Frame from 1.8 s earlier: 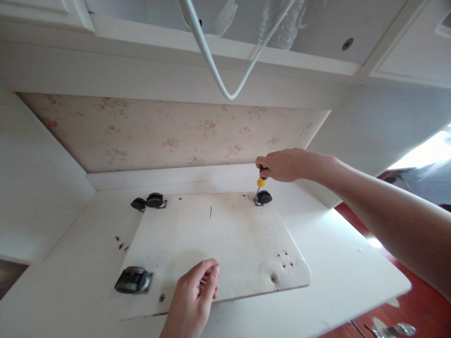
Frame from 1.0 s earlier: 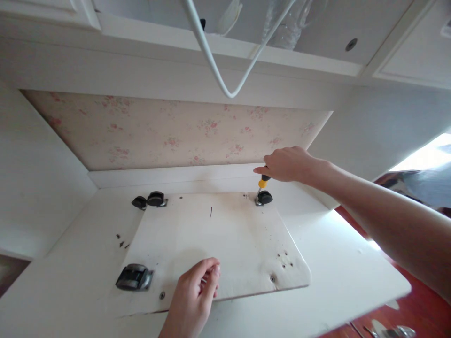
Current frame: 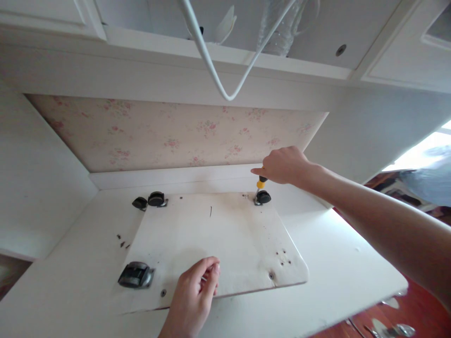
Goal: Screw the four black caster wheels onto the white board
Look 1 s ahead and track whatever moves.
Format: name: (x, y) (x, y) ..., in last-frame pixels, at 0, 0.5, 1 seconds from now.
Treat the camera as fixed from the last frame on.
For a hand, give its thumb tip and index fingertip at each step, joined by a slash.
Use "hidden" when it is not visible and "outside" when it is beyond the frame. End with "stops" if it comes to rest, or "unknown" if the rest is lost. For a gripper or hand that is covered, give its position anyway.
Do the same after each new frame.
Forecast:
yellow and black screwdriver: (261, 183) (262, 183) (268, 167)
right hand: (253, 170)/(270, 173) (258, 174)/(266, 167) (272, 155)/(278, 154)

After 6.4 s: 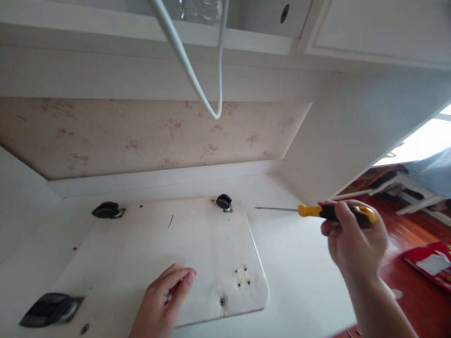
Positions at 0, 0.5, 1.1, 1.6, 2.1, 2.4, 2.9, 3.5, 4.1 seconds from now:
yellow and black screwdriver: (314, 211) (258, 185) (248, 182) (241, 179) (241, 179) (239, 180) (237, 179) (244, 180) (246, 181)
left hand: (196, 275)/(198, 285) (195, 277)/(196, 286) (193, 279)/(195, 281) (192, 279)/(194, 286) (191, 279)/(194, 287) (189, 281)/(193, 286) (191, 281)/(194, 288) (191, 282)/(193, 291) (193, 280)/(194, 293)
right hand: (337, 203)/(343, 205) (263, 170)/(268, 172) (247, 168)/(254, 169) (241, 161)/(238, 156) (236, 157)/(246, 159) (231, 161)/(245, 161) (233, 162)/(238, 159) (241, 165)/(246, 165) (239, 167)/(257, 168)

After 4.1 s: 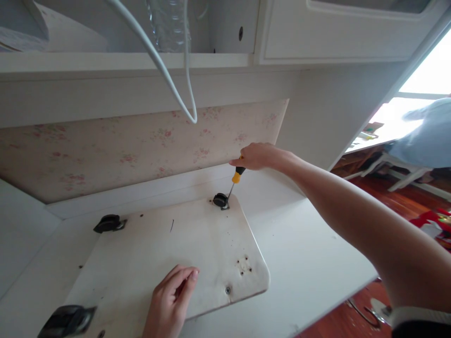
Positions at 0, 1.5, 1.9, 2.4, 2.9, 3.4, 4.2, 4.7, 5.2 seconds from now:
yellow and black screwdriver: (237, 177) (237, 178) (235, 177) (234, 176) (235, 176) (233, 177) (232, 177) (227, 177) (232, 177)
right hand: (228, 165)/(245, 164) (237, 167)/(237, 164) (236, 170)/(234, 165) (226, 163)/(230, 162) (233, 168)/(232, 163) (227, 165)/(230, 161) (232, 171)/(229, 165) (217, 164)/(220, 159) (226, 165)/(235, 161)

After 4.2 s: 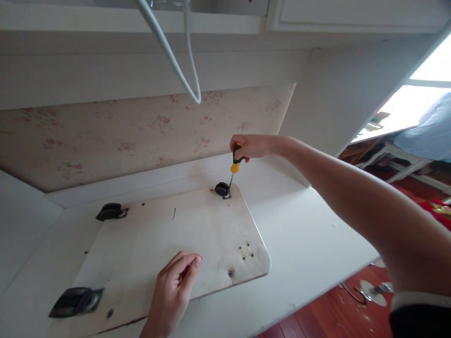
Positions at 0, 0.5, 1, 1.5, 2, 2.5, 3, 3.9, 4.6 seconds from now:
right hand: (236, 160)/(233, 153) (220, 152)/(223, 147) (229, 153)/(238, 150) (234, 155)/(239, 150) (236, 157)/(245, 152) (232, 157)/(233, 148) (234, 154)/(248, 152) (235, 157)/(236, 151) (232, 158)/(241, 151)

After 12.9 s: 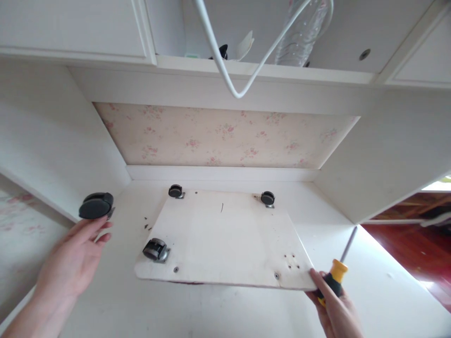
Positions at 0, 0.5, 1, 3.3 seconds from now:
yellow and black screwdriver: (337, 273) (319, 260) hidden (274, 271)
black caster wheel: (97, 207) (76, 255) hidden (247, 218)
white board: (223, 235) (213, 233) hidden (205, 208)
left hand: (107, 220)/(101, 217) (89, 264)/(86, 260) unknown
right hand: (312, 269)/(317, 273) (295, 256)/(301, 262) unknown

